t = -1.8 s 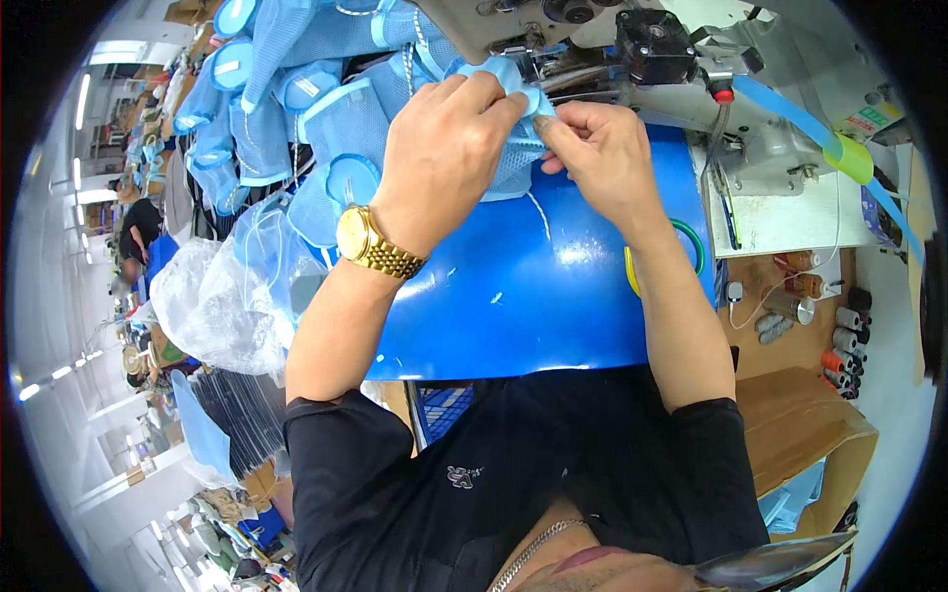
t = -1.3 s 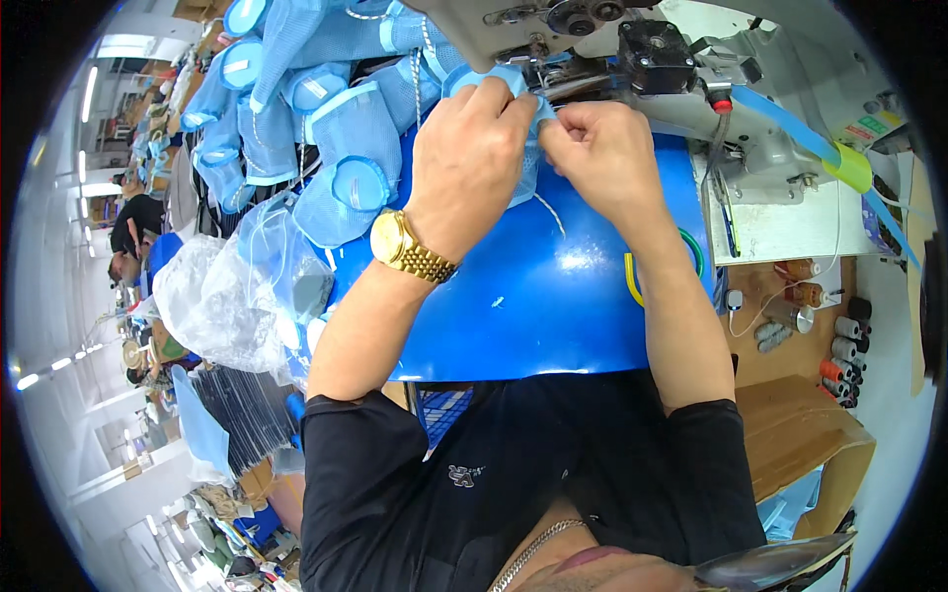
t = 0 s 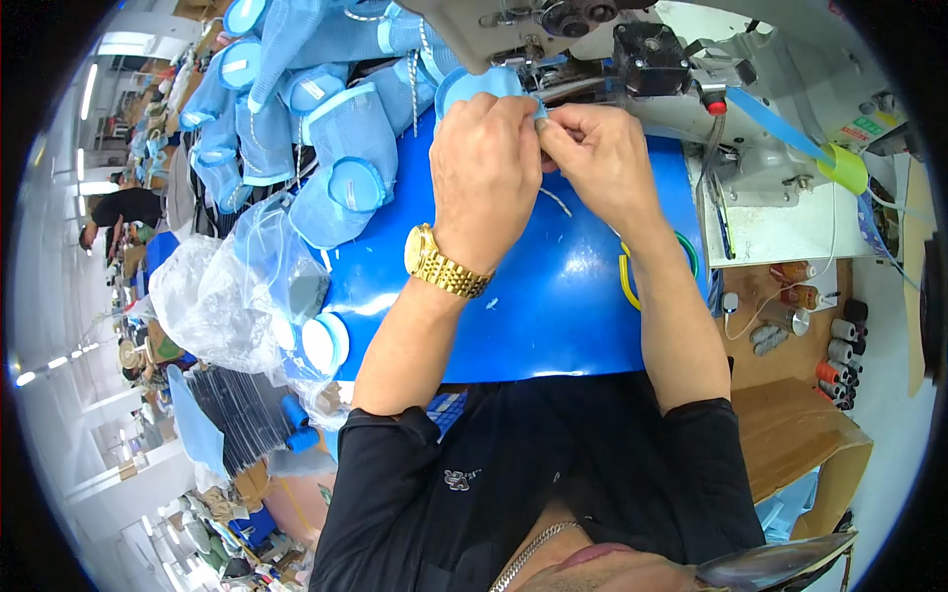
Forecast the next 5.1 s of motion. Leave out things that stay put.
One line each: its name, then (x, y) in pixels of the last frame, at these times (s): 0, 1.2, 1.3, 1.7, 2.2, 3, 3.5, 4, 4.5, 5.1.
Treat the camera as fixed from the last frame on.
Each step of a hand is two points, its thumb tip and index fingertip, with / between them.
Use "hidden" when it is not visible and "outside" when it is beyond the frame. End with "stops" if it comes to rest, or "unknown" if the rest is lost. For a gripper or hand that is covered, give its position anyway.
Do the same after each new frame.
light blue mesh drawstring bag: (481, 92) (495, 117) (497, 115) (497, 109) (500, 96) stops
left hand: (528, 117)/(529, 110) (509, 162)/(525, 142) (510, 164)/(527, 142) (518, 161)/(528, 139) (512, 145)/(527, 118) (519, 143)/(528, 122) (525, 144)/(536, 124) (527, 135)/(529, 116) (535, 130)/(536, 115) (525, 124)/(529, 111)
right hand: (543, 125)/(550, 144) (543, 117)/(530, 127) (548, 120)/(529, 123) (549, 141)/(525, 120) (552, 143)/(539, 123) (684, 120)/(673, 117) (538, 166)/(529, 126) (527, 166)/(509, 139) (526, 164)/(509, 142) (545, 157)/(523, 125)

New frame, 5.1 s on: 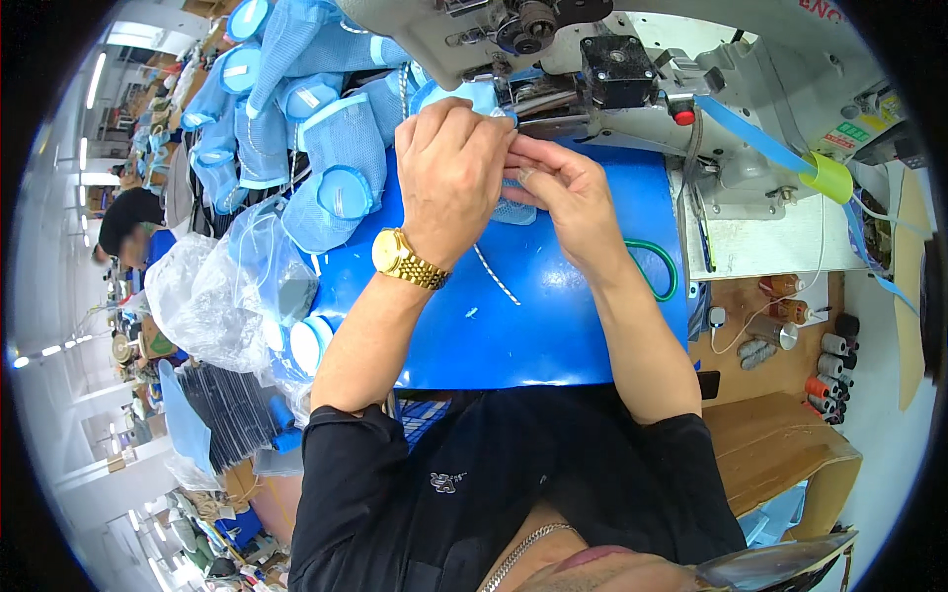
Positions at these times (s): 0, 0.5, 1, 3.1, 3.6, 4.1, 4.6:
light blue mesh drawstring bag: (481, 107) (485, 110) (479, 102) (424, 154) (425, 186) (486, 207) (480, 255)
left hand: (504, 137)/(507, 124) (496, 142)/(502, 129) (503, 136)/(508, 121) (550, 122)/(542, 110) (525, 118)/(529, 96) (513, 127)/(526, 105) (553, 180)/(566, 172)

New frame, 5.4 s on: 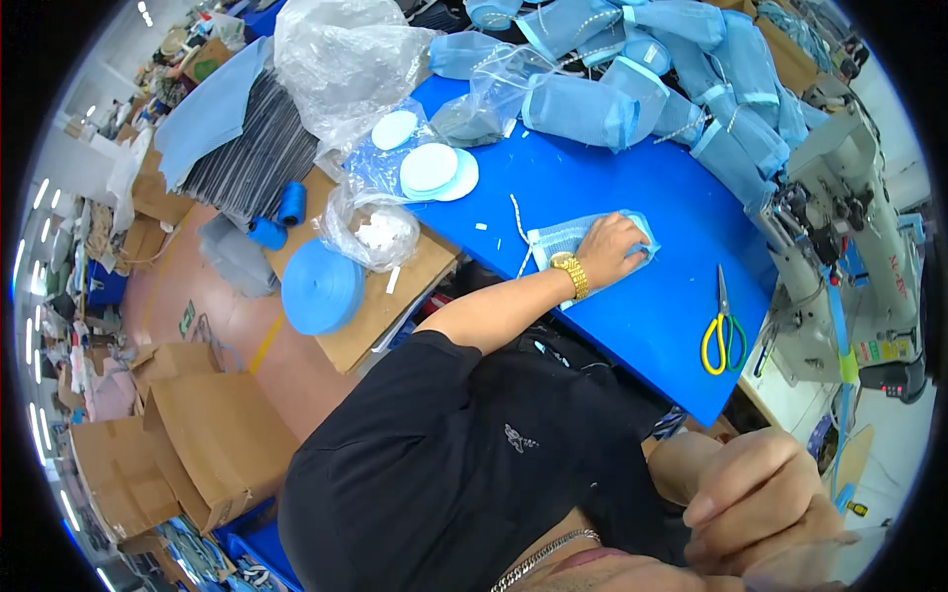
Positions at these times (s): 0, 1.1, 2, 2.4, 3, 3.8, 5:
light blue mesh drawstring bag: (585, 244) (582, 266) (610, 239) outside (580, 49) stops
scissors with yellow and green handles: (723, 324) (723, 324) (723, 324) (723, 324) (723, 324) (721, 322) (756, 295)
left hand: (644, 259)/(645, 248) (636, 237)/(638, 231) (640, 261)/(640, 239) (651, 8)/outside (791, 557)/(824, 510) (733, 549)/(738, 550) (648, 222)/(641, 190)
right hand: outside (678, 339)/(689, 318) (666, 314)/(673, 288) (657, 344)/(659, 329) (644, 347)/(648, 337) (709, 356)/(729, 342) (759, 283)/(738, 271)

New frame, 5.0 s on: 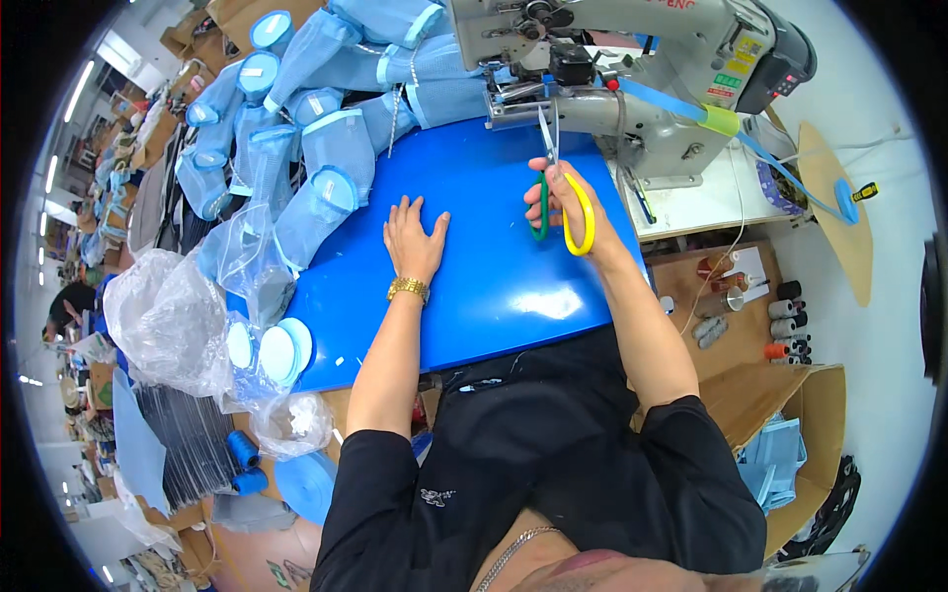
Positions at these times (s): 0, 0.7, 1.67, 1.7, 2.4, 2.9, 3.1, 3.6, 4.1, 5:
scissors with yellow and green handles: (557, 181) (543, 219) stops
left hand: (444, 215)/(417, 198) (507, 114)/(489, 109) (523, 101)/(512, 109) (524, 100)/(512, 108) (528, 94)/(517, 110) (525, 94)/(516, 109) (526, 96)/(515, 110) stops
right hand: (548, 170)/(532, 174) (634, 96)/(644, 68) (653, 83)/(654, 75) (654, 83)/(654, 75) (658, 84)/(661, 79) (661, 89)/(662, 87) stops

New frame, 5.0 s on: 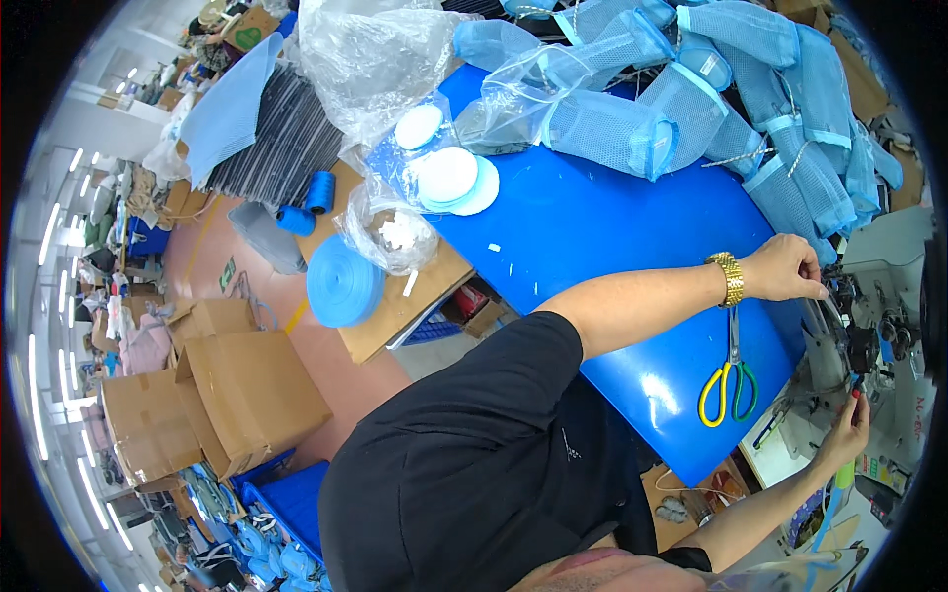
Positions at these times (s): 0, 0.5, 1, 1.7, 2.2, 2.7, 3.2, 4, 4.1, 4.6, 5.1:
left hand: (817, 299)/(805, 288) (818, 299)/(807, 286) (816, 298)/(806, 286) (815, 302)/(806, 287) (815, 301)/(805, 284) (762, 252)/(752, 251) (712, 257)/(705, 256) stops
right hand: (853, 395)/(857, 391) (854, 396)/(857, 391) (853, 396)/(858, 392) (851, 397)/(856, 394) (846, 426)/(857, 420) (779, 412)/(785, 401) (744, 410)/(749, 403) stops

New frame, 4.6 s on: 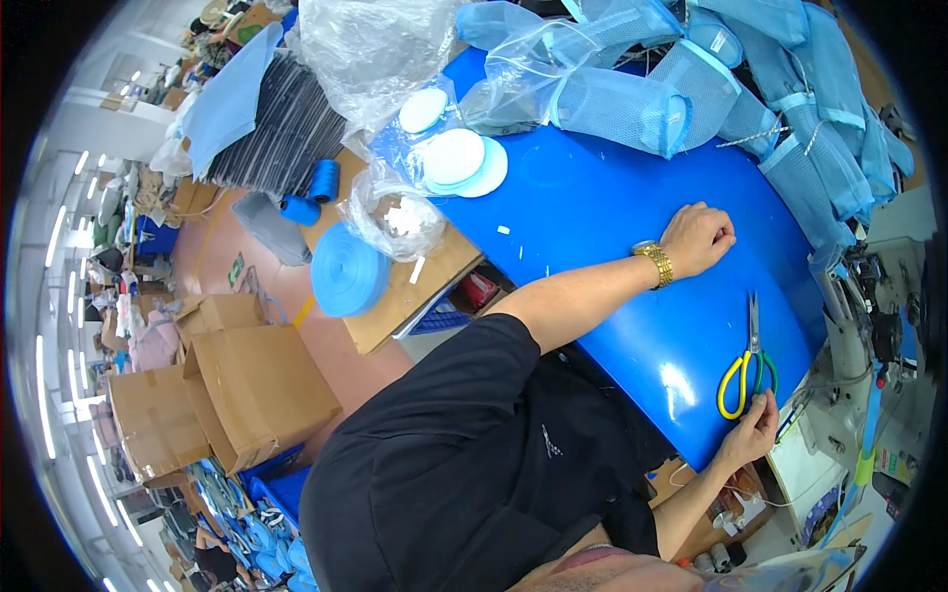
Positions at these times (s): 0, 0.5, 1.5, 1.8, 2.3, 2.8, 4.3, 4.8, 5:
left hand: (730, 242)/(723, 242) (730, 242)/(725, 242) (727, 242)/(722, 242) (733, 245)/(728, 243) (796, 254)/(798, 234) (816, 261)/(808, 246) (822, 269)/(828, 239) stops
right hand: (761, 398)/(765, 390) (762, 397)/(767, 390) (760, 397)/(765, 389) (760, 404)/(765, 396) (849, 408)/(871, 408) (861, 374)/(869, 380) (868, 396)/(881, 393) (868, 392)/(865, 402) (869, 393)/(866, 405)

